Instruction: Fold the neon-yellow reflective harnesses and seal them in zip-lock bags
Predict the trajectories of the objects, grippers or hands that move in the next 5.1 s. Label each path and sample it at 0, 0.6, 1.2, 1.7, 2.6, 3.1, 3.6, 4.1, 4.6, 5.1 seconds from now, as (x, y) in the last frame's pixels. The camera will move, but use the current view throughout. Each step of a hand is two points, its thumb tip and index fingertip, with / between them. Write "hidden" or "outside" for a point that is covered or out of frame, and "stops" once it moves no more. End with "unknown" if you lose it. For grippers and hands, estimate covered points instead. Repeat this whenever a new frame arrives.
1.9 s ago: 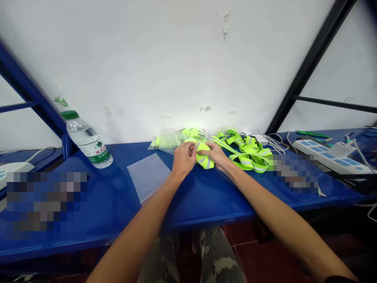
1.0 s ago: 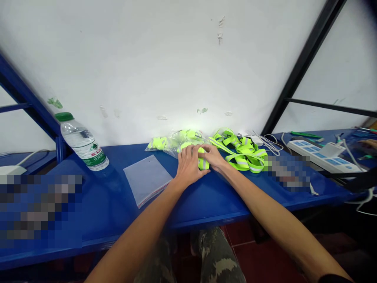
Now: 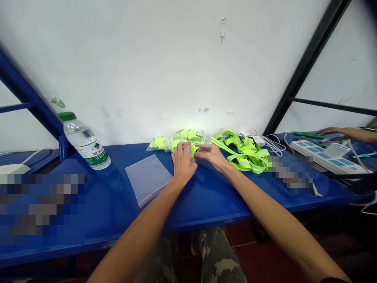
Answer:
folded neon-yellow reflective harness: (185, 150) (185, 147) (180, 146) (181, 147) (183, 148) (184, 155) (176, 149) (177, 165) (180, 158) (180, 156)
clear zip-lock bag: (183, 149) (184, 146) (182, 147) (183, 147) (184, 149) (188, 155) (179, 151) (179, 165) (184, 158) (182, 156)
left hand: (193, 158)/(191, 144) (194, 154)/(192, 144) (186, 154)/(187, 146) (189, 154)/(190, 153) (195, 152)/(196, 146) (202, 142)/(192, 145) (201, 137)/(188, 139) (191, 144)/(182, 155) (198, 143)/(189, 150) (200, 142)/(194, 145)
right hand: (194, 155)/(193, 147) (194, 152)/(199, 148) (194, 152)/(197, 151) (196, 149)/(197, 150) (199, 147)/(200, 147) (200, 142)/(201, 142) (193, 152)/(197, 150) (188, 159)/(194, 157) (192, 153)/(196, 154) (191, 151)/(197, 153)

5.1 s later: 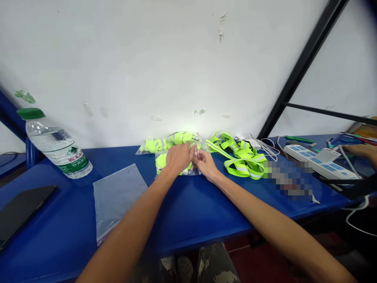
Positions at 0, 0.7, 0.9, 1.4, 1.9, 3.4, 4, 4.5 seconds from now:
left hand: (196, 147)/(189, 150) (189, 141)/(183, 146) stops
right hand: (186, 157)/(192, 158) (196, 166)/(195, 157) (199, 166)/(197, 155) (200, 166)/(201, 153) (199, 166)/(201, 153) (194, 160)/(200, 153) stops

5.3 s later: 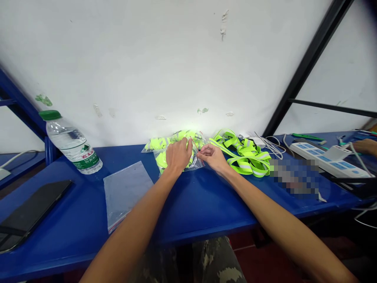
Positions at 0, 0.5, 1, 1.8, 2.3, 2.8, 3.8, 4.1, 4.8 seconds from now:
left hand: (192, 141)/(186, 146) (193, 141)/(187, 148) (195, 143)/(189, 148) (197, 145)/(192, 150) (196, 144)/(192, 150) (197, 145)/(192, 150) (199, 147)/(194, 152) stops
right hand: (195, 156)/(201, 152) (195, 156)/(202, 152) (194, 156)/(203, 153) (195, 155)/(203, 152) (195, 153)/(198, 155) (195, 153)/(198, 154) (197, 150)/(198, 152) stops

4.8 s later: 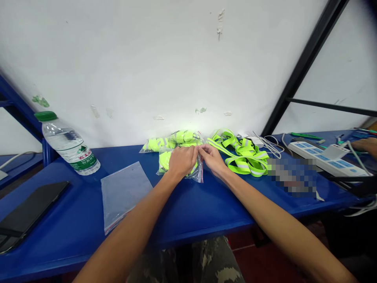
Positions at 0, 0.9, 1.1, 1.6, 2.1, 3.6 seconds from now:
folded neon-yellow reflective harness: (177, 162) (176, 161) (176, 161) (174, 160) (173, 160) (193, 158)
clear zip-lock bag: (181, 163) (180, 162) (179, 161) (177, 160) (176, 160) (193, 158)
left hand: (198, 149)/(193, 154) (194, 145)/(192, 153) (194, 145)/(191, 152) (191, 142)/(188, 149) (187, 141)/(185, 148) (189, 142)/(184, 148)
right hand: (196, 147)/(197, 151) (195, 155)/(198, 149) (195, 158)/(198, 152) (192, 164)/(197, 160) (194, 170)/(199, 166) unknown

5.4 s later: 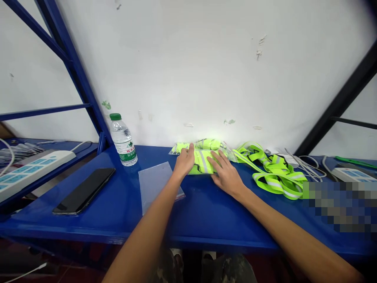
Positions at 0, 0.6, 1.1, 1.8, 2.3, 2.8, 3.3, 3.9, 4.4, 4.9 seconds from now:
folded neon-yellow reflective harness: (200, 161) (191, 138) (194, 135) stops
clear zip-lock bag: (200, 161) (192, 138) (195, 135) stops
clear zip-lock bag: (158, 186) (189, 180) (199, 177) (203, 174) (195, 176) stops
neon-yellow reflective harness with black buckles: (273, 171) (273, 171) (273, 171) (258, 173) (251, 175) (232, 162) (221, 164) (227, 158) (233, 170) (244, 165)
right hand: (214, 172)/(206, 158) (197, 143)/(193, 140) (217, 153)/(215, 145) (226, 167)/(225, 166) (236, 174)/(231, 171) (235, 177)/(235, 158) (248, 154)/(247, 156) (266, 133)/(273, 114) (250, 137)/(246, 115) (277, 158)/(287, 156)

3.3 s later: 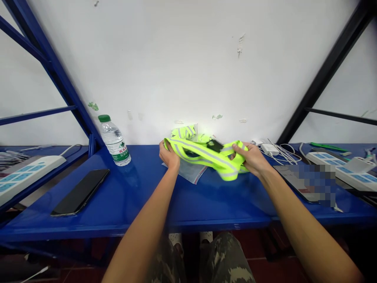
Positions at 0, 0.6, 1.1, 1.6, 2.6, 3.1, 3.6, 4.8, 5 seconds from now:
neon-yellow reflective harness with black buckles: (209, 157) (213, 152) (219, 162) (230, 157) (206, 167) (210, 161) (214, 155) (223, 101) (211, 154)
left hand: (167, 141)/(169, 140) (169, 147)/(163, 140) (219, 146)/(217, 139) (161, 118)/(155, 101) (179, 157)/(172, 147) unknown
right hand: (230, 147)/(231, 149) (243, 127)/(249, 110) (228, 132)/(224, 113) (252, 149)/(261, 146) (233, 151)/(227, 138) unknown

